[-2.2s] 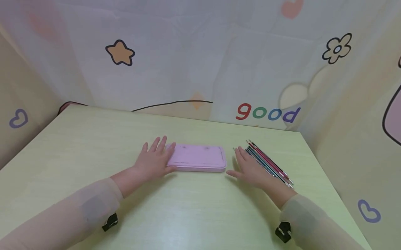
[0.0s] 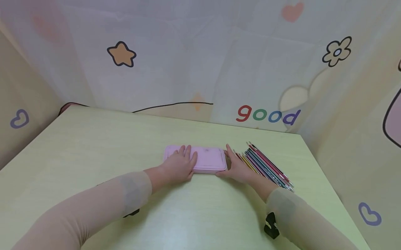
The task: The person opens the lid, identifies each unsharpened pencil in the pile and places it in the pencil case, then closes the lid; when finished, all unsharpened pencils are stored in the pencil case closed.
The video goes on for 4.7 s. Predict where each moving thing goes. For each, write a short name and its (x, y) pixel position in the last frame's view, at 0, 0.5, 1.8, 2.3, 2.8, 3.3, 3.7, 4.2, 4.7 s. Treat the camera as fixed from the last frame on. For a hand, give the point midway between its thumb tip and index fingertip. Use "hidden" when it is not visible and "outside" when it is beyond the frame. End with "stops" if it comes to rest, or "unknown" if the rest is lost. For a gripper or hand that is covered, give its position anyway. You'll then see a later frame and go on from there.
pink pencil case: (196, 159) (196, 159) (196, 159) (196, 156) (196, 154) (197, 151) (197, 150) (197, 147) (197, 147)
left hand: (198, 160) (199, 160) (176, 152) (173, 138) (172, 135) (172, 130) (171, 126) (173, 123) (174, 124)

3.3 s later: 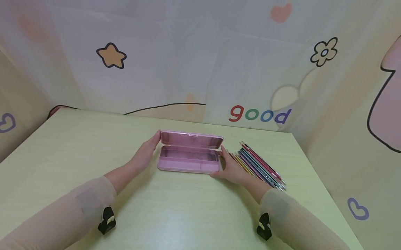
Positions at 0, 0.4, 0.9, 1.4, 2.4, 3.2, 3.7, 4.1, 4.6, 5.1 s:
left hand: (165, 131) (164, 128) (166, 124) (167, 125) (168, 126) (171, 129) (172, 129) (173, 134) (172, 153) (172, 153)

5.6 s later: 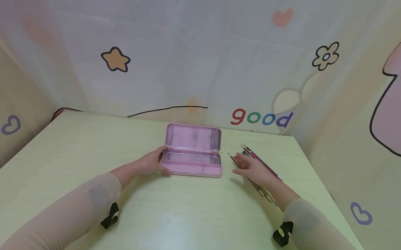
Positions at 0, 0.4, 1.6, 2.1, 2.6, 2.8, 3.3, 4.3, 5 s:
right hand: (234, 158) (247, 157) (277, 172) (283, 180) (284, 186) (283, 187) (281, 186) (279, 185) (286, 180)

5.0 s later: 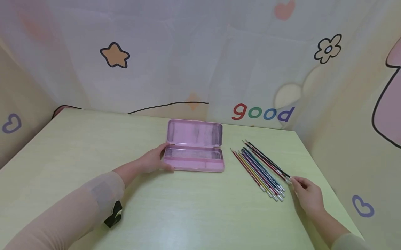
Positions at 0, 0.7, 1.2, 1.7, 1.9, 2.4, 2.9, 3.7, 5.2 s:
black unsharpened pencil: (268, 162) (257, 158) (241, 153) (228, 150) (223, 148) (214, 148) (206, 148) (199, 149) (194, 157)
right hand: (287, 175) (281, 165) (265, 157) (253, 151) (248, 149) (239, 147) (231, 146) (226, 146) (218, 152)

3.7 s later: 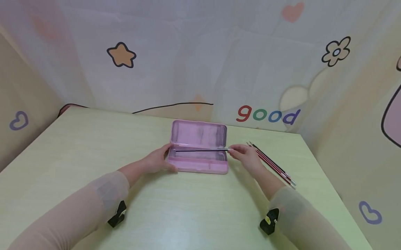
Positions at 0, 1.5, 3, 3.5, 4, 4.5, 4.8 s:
black unsharpened pencil: (202, 150) (197, 158) hidden hidden hidden hidden hidden
right hand: (230, 148) (222, 154) (274, 166) (282, 178) (284, 184) stops

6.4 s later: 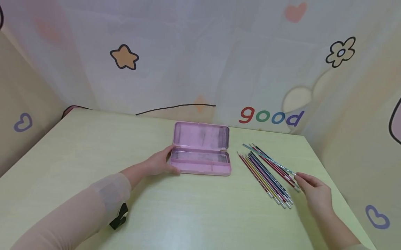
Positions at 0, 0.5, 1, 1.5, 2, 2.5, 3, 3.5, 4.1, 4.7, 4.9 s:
teal patterned unsharpened pencil: (269, 159) (252, 158) (236, 155) (223, 155) (211, 156) (202, 157) (199, 157) (200, 158) (200, 158) (199, 154) (199, 154)
right hand: (290, 170) (273, 165) (261, 160) (248, 158) (237, 154) (229, 153) (226, 153) (227, 153) (228, 155) (236, 156) (242, 157)

